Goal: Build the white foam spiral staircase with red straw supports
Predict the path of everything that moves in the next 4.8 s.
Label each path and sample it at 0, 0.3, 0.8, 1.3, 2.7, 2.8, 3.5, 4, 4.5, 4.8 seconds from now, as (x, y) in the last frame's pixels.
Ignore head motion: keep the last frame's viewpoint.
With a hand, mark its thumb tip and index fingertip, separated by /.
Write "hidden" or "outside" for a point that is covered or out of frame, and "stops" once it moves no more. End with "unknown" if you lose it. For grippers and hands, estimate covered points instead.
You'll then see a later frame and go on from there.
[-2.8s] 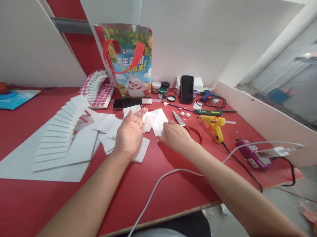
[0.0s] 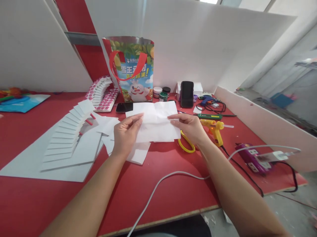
white tissue sheet: (156, 122) (158, 123) (157, 119) (161, 128) (162, 128) (163, 128) (164, 134) (162, 136) (159, 132) (148, 119)
left hand: (143, 119)/(142, 112) (149, 123)/(147, 116) (147, 123)/(147, 117) (144, 121)/(142, 123) (154, 127)/(151, 121) (154, 128)/(151, 123) (146, 129)/(153, 136) (163, 141)/(159, 136) (162, 138)/(156, 139) (153, 125)/(149, 126)
right hand: (170, 122)/(169, 116) (171, 122)/(170, 116) (173, 120)/(171, 116) (175, 116)/(177, 118) (173, 127)/(172, 124) (175, 127)/(174, 123) (182, 127)/(177, 130) (169, 133)/(170, 126) (180, 121)/(183, 124) (186, 138)/(186, 131)

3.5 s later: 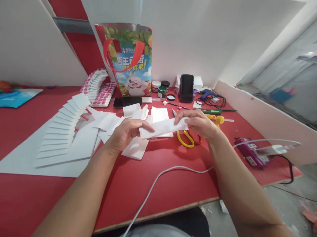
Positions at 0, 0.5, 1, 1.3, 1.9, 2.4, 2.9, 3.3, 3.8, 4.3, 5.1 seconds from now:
yellow and red handled scissors: (184, 132) (184, 132) (184, 132) (183, 127) (177, 115) (176, 123) (174, 127) (173, 126) (173, 126) (172, 125) (181, 125)
white tissue sheet: (163, 128) (161, 131) (158, 127) (146, 113) (143, 110) (140, 109) (151, 119) (151, 119) (151, 119) (145, 127) (155, 123)
left hand: (145, 124)/(152, 130) (162, 136)/(158, 131) (161, 133)/(155, 133) (152, 120)/(147, 121) (147, 117)/(144, 117) (146, 114)/(143, 114) (155, 122)/(154, 122) (155, 122)/(153, 123) (156, 122)/(152, 124) (152, 120)/(149, 122) (167, 137)/(169, 130)
right hand: (182, 121)/(177, 125) (168, 128)/(169, 121) (180, 116)/(183, 119) (186, 133)/(186, 125) (180, 125)/(178, 118) (177, 136)/(174, 128) (173, 141)/(171, 131) (171, 141)/(170, 130) (170, 139)/(172, 131) (168, 137)/(172, 129) (184, 127)/(186, 124)

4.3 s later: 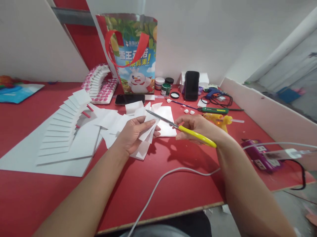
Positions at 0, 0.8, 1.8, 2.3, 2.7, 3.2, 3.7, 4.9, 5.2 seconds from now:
yellow and red handled scissors: (183, 128) (187, 126) (190, 134) stops
white tissue sheet: (149, 126) (159, 123) (162, 123) (157, 114) (148, 113) (142, 113) (144, 110) hidden hidden
white tissue sheet: hidden hidden hidden hidden (168, 120) (168, 120) (170, 120) (168, 116) (157, 126)
left hand: (156, 120)/(153, 121) (172, 137)/(174, 130) (156, 129)/(160, 119) (149, 119)/(153, 110) (144, 120)/(143, 114) (151, 126)/(153, 130) (153, 125)/(158, 126) (156, 120)/(155, 112) (153, 120)/(147, 108)
right hand: (174, 138)/(177, 129) (188, 126)/(191, 123) (172, 131)/(172, 130) (181, 132)/(176, 130) (168, 130)/(171, 127) (183, 114)/(182, 115) (171, 129)/(169, 130) (184, 105)/(179, 112) (173, 115)/(176, 101)

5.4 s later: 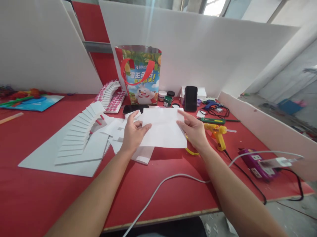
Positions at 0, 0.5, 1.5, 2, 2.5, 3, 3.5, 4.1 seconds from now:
white tissue sheet: (162, 128) (157, 128) (157, 123) (158, 123) (165, 124) (164, 123) (166, 129) (164, 128)
left hand: (152, 124)/(140, 111) (148, 121)/(150, 118) (146, 122)/(148, 118) (145, 121)/(150, 118) (154, 126)/(155, 120) (153, 126)/(155, 121) (151, 123)/(148, 126) (148, 125)/(152, 126)
right hand: (176, 122)/(177, 112) (170, 129)/(168, 123) (171, 124)/(170, 119) (170, 128)/(169, 121) (176, 125)/(175, 122) (176, 126)/(175, 121) (179, 121)/(181, 123) (177, 126)/(173, 126)

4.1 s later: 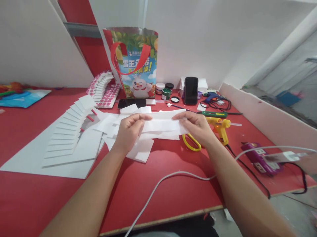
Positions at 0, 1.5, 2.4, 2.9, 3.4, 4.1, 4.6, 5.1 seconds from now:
yellow and red handled scissors: (190, 137) (190, 137) (190, 137) (187, 130) (191, 120) (180, 133) stops
white tissue sheet: (163, 124) (169, 132) (163, 137) (151, 120) (145, 114) (154, 120) stops
left hand: (146, 120)/(150, 121) (150, 129)/(155, 137) (168, 141)/(162, 145) (156, 123)/(153, 127) (150, 117)/(147, 120) (159, 124)/(155, 127) stops
right hand: (178, 121)/(174, 121) (189, 123)/(184, 127) (178, 122)/(179, 120) (191, 135)/(191, 127) (185, 128)/(186, 121) (174, 144)/(173, 137) (173, 143)/(174, 137) (171, 143)/(173, 136)

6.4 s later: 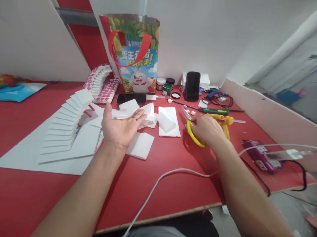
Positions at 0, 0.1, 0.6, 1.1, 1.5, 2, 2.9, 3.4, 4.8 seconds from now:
yellow and red handled scissors: (193, 125) (191, 126) (189, 135) stops
small folded white tissue piece: (165, 120) (165, 120) (165, 117) (136, 110) (136, 110) hidden hidden hidden hidden
white tissue sheet: hidden hidden hidden (167, 121) (170, 120) (166, 119) (165, 115) (159, 110) (166, 121)
left hand: (117, 103)/(130, 104) (128, 111)/(135, 108) (152, 132)/(159, 130) (149, 135)/(161, 134) (151, 130)/(160, 124) (163, 124)/(164, 109) (150, 114)/(134, 95) (145, 111)/(146, 107) (151, 116)/(154, 115)
right hand: (190, 123)/(192, 124) (191, 126)/(192, 126) (168, 125)/(172, 111) (166, 120)/(169, 114) (175, 123)/(174, 125) (173, 113)/(176, 116) (175, 109)/(178, 100) (176, 114)/(173, 107) (183, 111)/(182, 113)

